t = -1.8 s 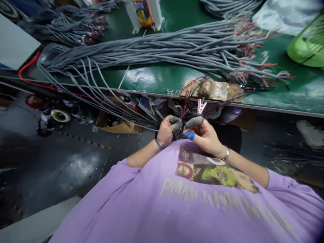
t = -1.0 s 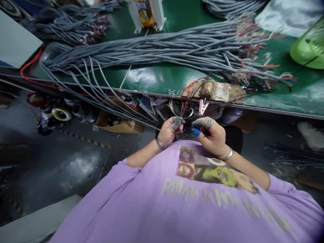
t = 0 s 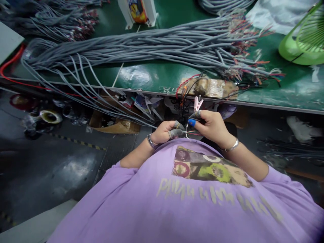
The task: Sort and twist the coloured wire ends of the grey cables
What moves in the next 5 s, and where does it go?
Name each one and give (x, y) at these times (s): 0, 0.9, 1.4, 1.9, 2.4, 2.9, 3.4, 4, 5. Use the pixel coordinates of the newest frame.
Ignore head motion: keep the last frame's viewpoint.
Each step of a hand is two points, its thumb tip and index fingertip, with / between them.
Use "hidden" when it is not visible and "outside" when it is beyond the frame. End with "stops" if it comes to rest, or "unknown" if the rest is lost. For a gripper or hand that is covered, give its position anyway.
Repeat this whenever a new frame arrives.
grey cable with coloured wire ends: (185, 132) (177, 123) (186, 135) (186, 117) (193, 112) (194, 115) (190, 136) (192, 119) (192, 123)
left hand: (184, 132)/(182, 132) (175, 121)/(177, 123) (185, 133)/(182, 135) (186, 118)/(184, 117) (193, 112)/(189, 114) (195, 116)/(189, 117) (189, 136)/(188, 135) (192, 122)/(189, 120) (192, 125)/(188, 126)
right hand: (191, 120)/(195, 124) (182, 127)/(180, 111) (194, 131)/(196, 135) (211, 101)/(206, 115) (205, 94)/(198, 110) (204, 91)/(196, 104) (207, 98)/(198, 111) (204, 91)/(195, 104) (208, 94)/(198, 108)

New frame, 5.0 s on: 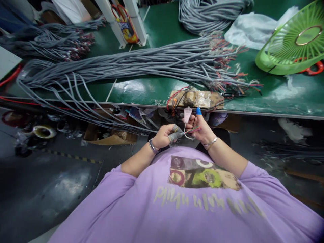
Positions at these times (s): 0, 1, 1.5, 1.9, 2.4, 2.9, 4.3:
grey cable with coloured wire ends: (184, 133) (177, 140) (180, 139) (181, 125) (184, 124) (184, 131) (185, 127)
left hand: (183, 136)/(180, 136) (177, 143)/(174, 147) (179, 143)/(181, 139) (180, 128)/(180, 124) (183, 126)/(180, 125) (183, 134)/(180, 133) (183, 129)/(179, 130)
right hand: (197, 105)/(189, 118) (182, 141)/(181, 143) (196, 119)/(202, 126) (191, 109)/(190, 120) (192, 102)/(187, 116) (198, 103)/(193, 118) (189, 105)/(186, 117)

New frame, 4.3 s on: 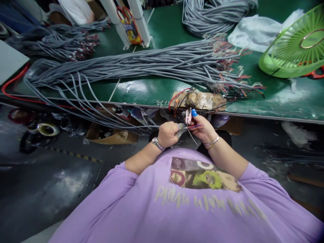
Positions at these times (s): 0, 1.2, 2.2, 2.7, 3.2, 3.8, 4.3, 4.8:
grey cable with coloured wire ends: hidden hidden (179, 87) (172, 129) (175, 132) (177, 131) (177, 130) (180, 129)
left hand: (184, 130)/(181, 130) (169, 87)/(172, 82) (175, 85)/(174, 82) (175, 133)/(174, 140) (178, 137)/(175, 140) (180, 137)/(179, 129) (175, 124)/(172, 126) (181, 131)/(176, 121)
right hand: (191, 106)/(188, 118) (222, 96)/(218, 98) (220, 98)/(218, 98) (216, 104)/(213, 104) (178, 143)/(178, 130) (178, 135)/(181, 133) (182, 132)/(186, 132) (182, 134)/(186, 131)

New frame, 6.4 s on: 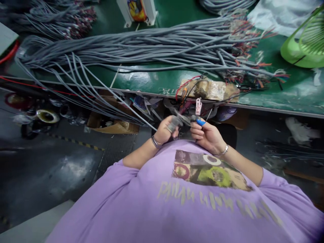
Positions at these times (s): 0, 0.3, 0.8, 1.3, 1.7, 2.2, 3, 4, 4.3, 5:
grey cable with coloured wire ends: (180, 118) (167, 115) (177, 125) (168, 118) (173, 121) (170, 117) (187, 137) (187, 141) (187, 141) (186, 134)
left hand: (179, 121)/(178, 124) (168, 120)/(169, 122) (179, 129)/(177, 130) (167, 122)/(166, 126) (173, 124)/(170, 128) (167, 119)/(167, 118) (185, 142)/(183, 140) (185, 144)/(184, 142) (185, 144)/(184, 142) (185, 137)/(182, 137)
right hand: (196, 123)/(199, 125) (183, 134)/(183, 127) (180, 127)/(186, 128) (183, 130)/(184, 121) (180, 134)/(191, 139) (198, 137)/(201, 142) (192, 134)/(194, 132) (200, 135)/(208, 141) (195, 138)/(202, 143) (211, 135)/(214, 136)

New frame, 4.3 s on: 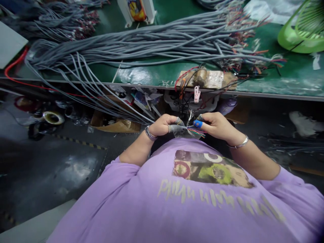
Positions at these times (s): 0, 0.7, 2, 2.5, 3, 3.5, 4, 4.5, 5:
grey cable with coloured wire ends: (186, 128) (186, 121) (167, 106) (185, 126) (155, 119) (172, 126) (182, 124) (184, 125) (184, 126)
left hand: (184, 130)/(183, 129) (184, 124)/(182, 126) (170, 109)/(169, 113) (184, 129)/(185, 127) (151, 119)/(158, 122) (172, 128)/(171, 124) (174, 126)/(180, 125) (178, 128)/(182, 128) (177, 128)/(181, 126)
right hand: (194, 124)/(201, 130) (209, 119)/(213, 121) (199, 139)/(202, 136) (189, 128)/(197, 126) (173, 121)/(180, 126) (198, 111)/(198, 108) (192, 124)/(191, 118) (185, 125)/(191, 118) (189, 125)/(189, 117)

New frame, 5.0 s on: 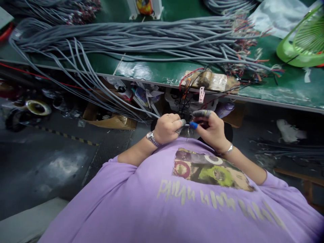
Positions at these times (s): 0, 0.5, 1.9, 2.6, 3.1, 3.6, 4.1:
grey cable with coloured wire ends: (187, 125) (180, 118) (186, 117) (190, 115) (184, 114) (181, 119) (179, 119)
left hand: (179, 127)/(183, 125) (181, 121)/(178, 119) (192, 128)/(189, 115) (191, 119)/(190, 113) (179, 111)/(178, 110) (175, 106)/(173, 110) (177, 107)/(175, 110)
right hand: (192, 124)/(193, 117) (196, 127)/(194, 125) (191, 112)/(195, 111) (194, 111)/(198, 110) (193, 115)/(196, 111) (190, 113)/(190, 114) (180, 125)/(181, 123)

